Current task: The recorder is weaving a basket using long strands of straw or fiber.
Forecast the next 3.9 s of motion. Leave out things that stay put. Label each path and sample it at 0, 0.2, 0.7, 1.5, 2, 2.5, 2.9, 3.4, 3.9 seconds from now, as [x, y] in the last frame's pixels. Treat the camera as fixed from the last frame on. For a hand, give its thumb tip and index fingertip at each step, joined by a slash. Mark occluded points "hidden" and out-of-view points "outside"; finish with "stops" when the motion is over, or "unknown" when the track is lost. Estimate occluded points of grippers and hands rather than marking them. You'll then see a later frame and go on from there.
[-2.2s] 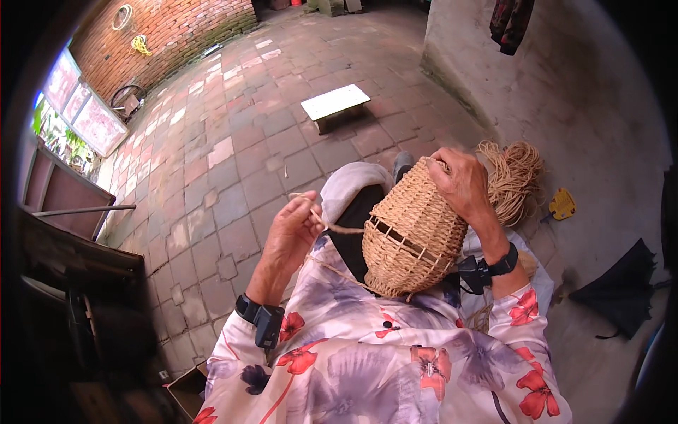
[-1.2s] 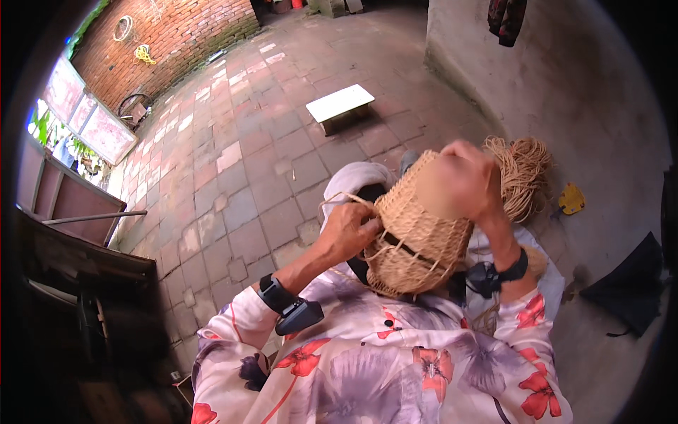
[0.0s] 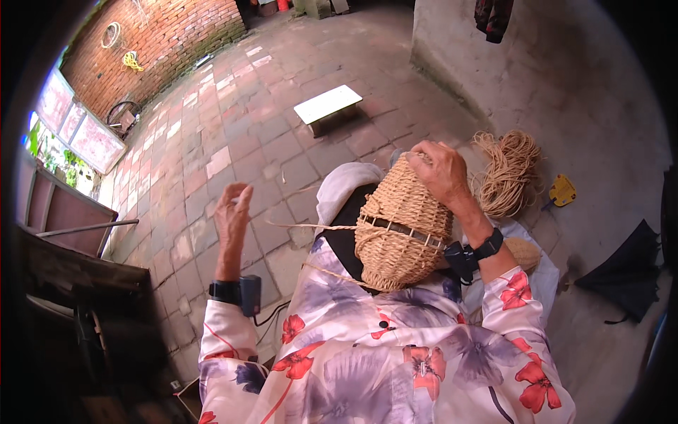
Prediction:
straw weaving strand: [316, 226] [350, 224] [378, 211] [337, 225] [342, 218] [336, 234] [331, 226] [347, 198] [346, 228]
left hand: [248, 193]/[250, 194] [341, 240]/[336, 230] [382, 219]/[374, 215] [324, 224]/[322, 232] [333, 217]/[328, 222] [319, 228]/[332, 239] [312, 200]/[322, 201] [384, 227]/[377, 229] [373, 224]/[368, 229]
right hand: [410, 157]/[417, 155] [425, 158]/[430, 156] [423, 152]/[428, 149] [393, 174]/[398, 158] [391, 176]/[396, 160] [396, 175]/[403, 165] [402, 175]/[409, 165] [403, 171]/[410, 160] [390, 169]/[398, 160]

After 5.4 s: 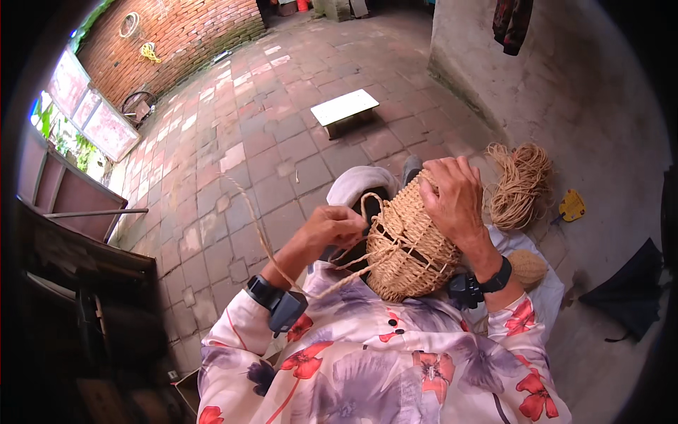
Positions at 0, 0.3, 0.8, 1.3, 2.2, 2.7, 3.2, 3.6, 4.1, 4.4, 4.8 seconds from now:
woven straw basket: [415, 242] [418, 240] [422, 233] [411, 235] [411, 236] [412, 235] [414, 236] [415, 235] [414, 228] [417, 227] [406, 218]
straw weaving strand: [318, 294] [317, 300] [333, 284] [351, 217] [395, 236] [349, 230] [344, 229] [295, 252] [363, 191] [377, 164] [379, 158]
left hand: [358, 223]/[358, 227] [378, 221]/[376, 226] [398, 230]/[394, 239] [337, 211]/[328, 212] [363, 232]/[365, 229] [331, 214]/[333, 210] [336, 221]/[336, 225] [238, 206]/[248, 209] [367, 211]/[366, 201] [376, 189]/[373, 204] [370, 169]/[382, 186]
right hand: [426, 181]/[430, 171] [428, 181]/[432, 170] [429, 166]/[434, 157] [420, 170]/[424, 164] [424, 172]/[426, 164] [424, 172]/[425, 164] [425, 173]/[429, 163] [422, 174]/[428, 162] [398, 188]/[395, 180] [397, 192]/[398, 187] [433, 140]/[429, 136]

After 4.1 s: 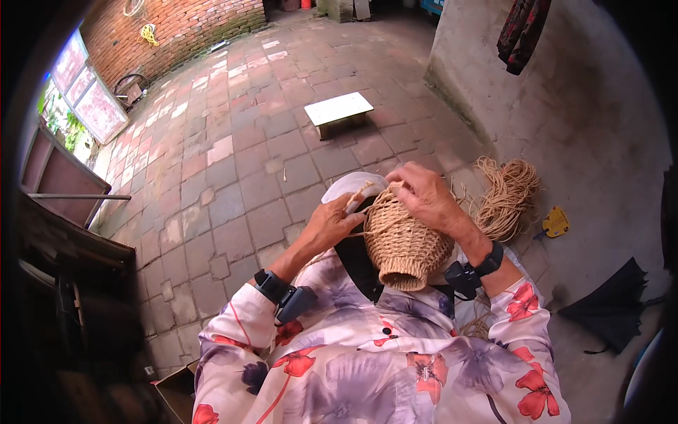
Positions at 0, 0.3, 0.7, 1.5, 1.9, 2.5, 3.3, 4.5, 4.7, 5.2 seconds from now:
straw weaving strand: [358, 193] [376, 168] [379, 161] [282, 168] [337, 194] [371, 193] [369, 230] [320, 165] [337, 238] [339, 265]
left hand: [361, 213]/[360, 203] [374, 193]/[368, 206] [372, 171]/[382, 189] [228, 151]/[232, 144] [284, 187]/[289, 185] [357, 235]/[357, 240] [364, 235]/[367, 236] [294, 179]/[301, 180] [345, 208]/[351, 209] [378, 221]/[378, 223]
right hand: [395, 192]/[392, 184] [393, 196]/[394, 192] [432, 148]/[428, 144] [435, 151]/[426, 155] [435, 163]/[432, 168] [442, 178]/[445, 173] [435, 199]/[448, 184] [439, 181]/[445, 176] [439, 183]/[445, 177] [442, 188]/[447, 180]

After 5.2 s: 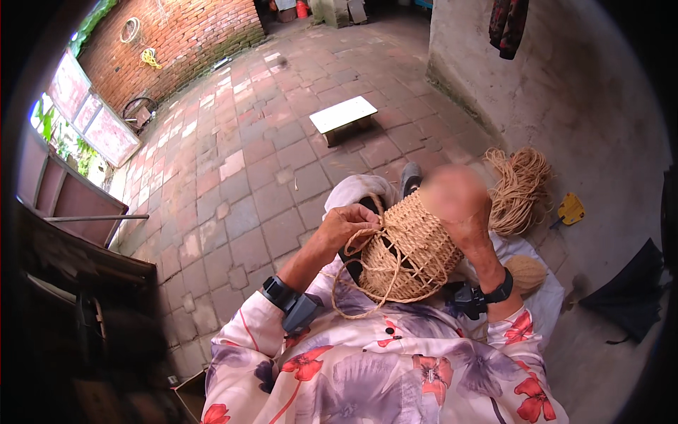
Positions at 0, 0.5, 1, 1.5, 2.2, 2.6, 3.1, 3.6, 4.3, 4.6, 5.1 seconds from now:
woven straw basket: [412, 244] [414, 244] [410, 243] [407, 245] [405, 243] [415, 247] [414, 245] [419, 244] [418, 249] [418, 223] [410, 226]
straw weaving strand: [341, 270] [333, 232] [343, 221] [323, 237] [349, 232] [357, 229] [309, 229] [364, 208] [341, 218] [365, 232] [356, 220]
left hand: [376, 224]/[377, 227] [385, 229]/[380, 227] [302, 205]/[304, 210] [300, 219]/[297, 204] [333, 229]/[333, 234] [336, 224]/[348, 230] [314, 212]/[322, 211] [373, 230]/[371, 235] [362, 235]/[363, 237] [398, 231]/[392, 239] [301, 194]/[313, 194]
right hand: [437, 186]/[442, 178] [432, 184]/[439, 174] [412, 169]/[418, 170] [409, 177]/[416, 173] [412, 175]/[418, 173] [437, 182]/[440, 174] [437, 183]/[441, 175] [440, 183]/[444, 174] [421, 184]/[428, 180] [420, 156]/[425, 155] [423, 164]/[428, 162]

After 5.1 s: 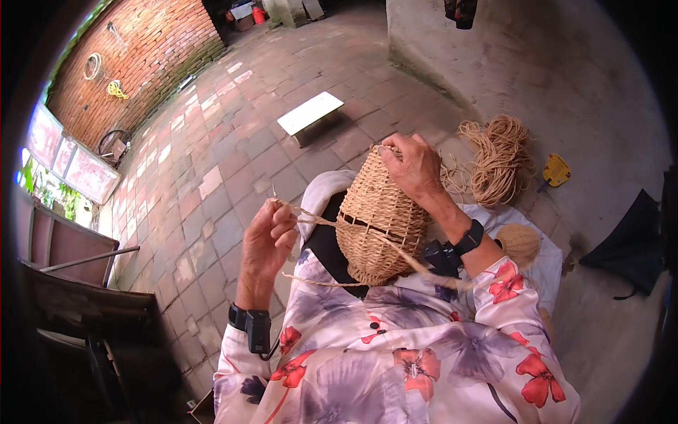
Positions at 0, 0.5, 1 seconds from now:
straw weaving strand: [323, 220] [305, 219] [321, 226]
left hand: [265, 205]/[276, 202] [265, 207]/[267, 205] [296, 229]/[297, 206]

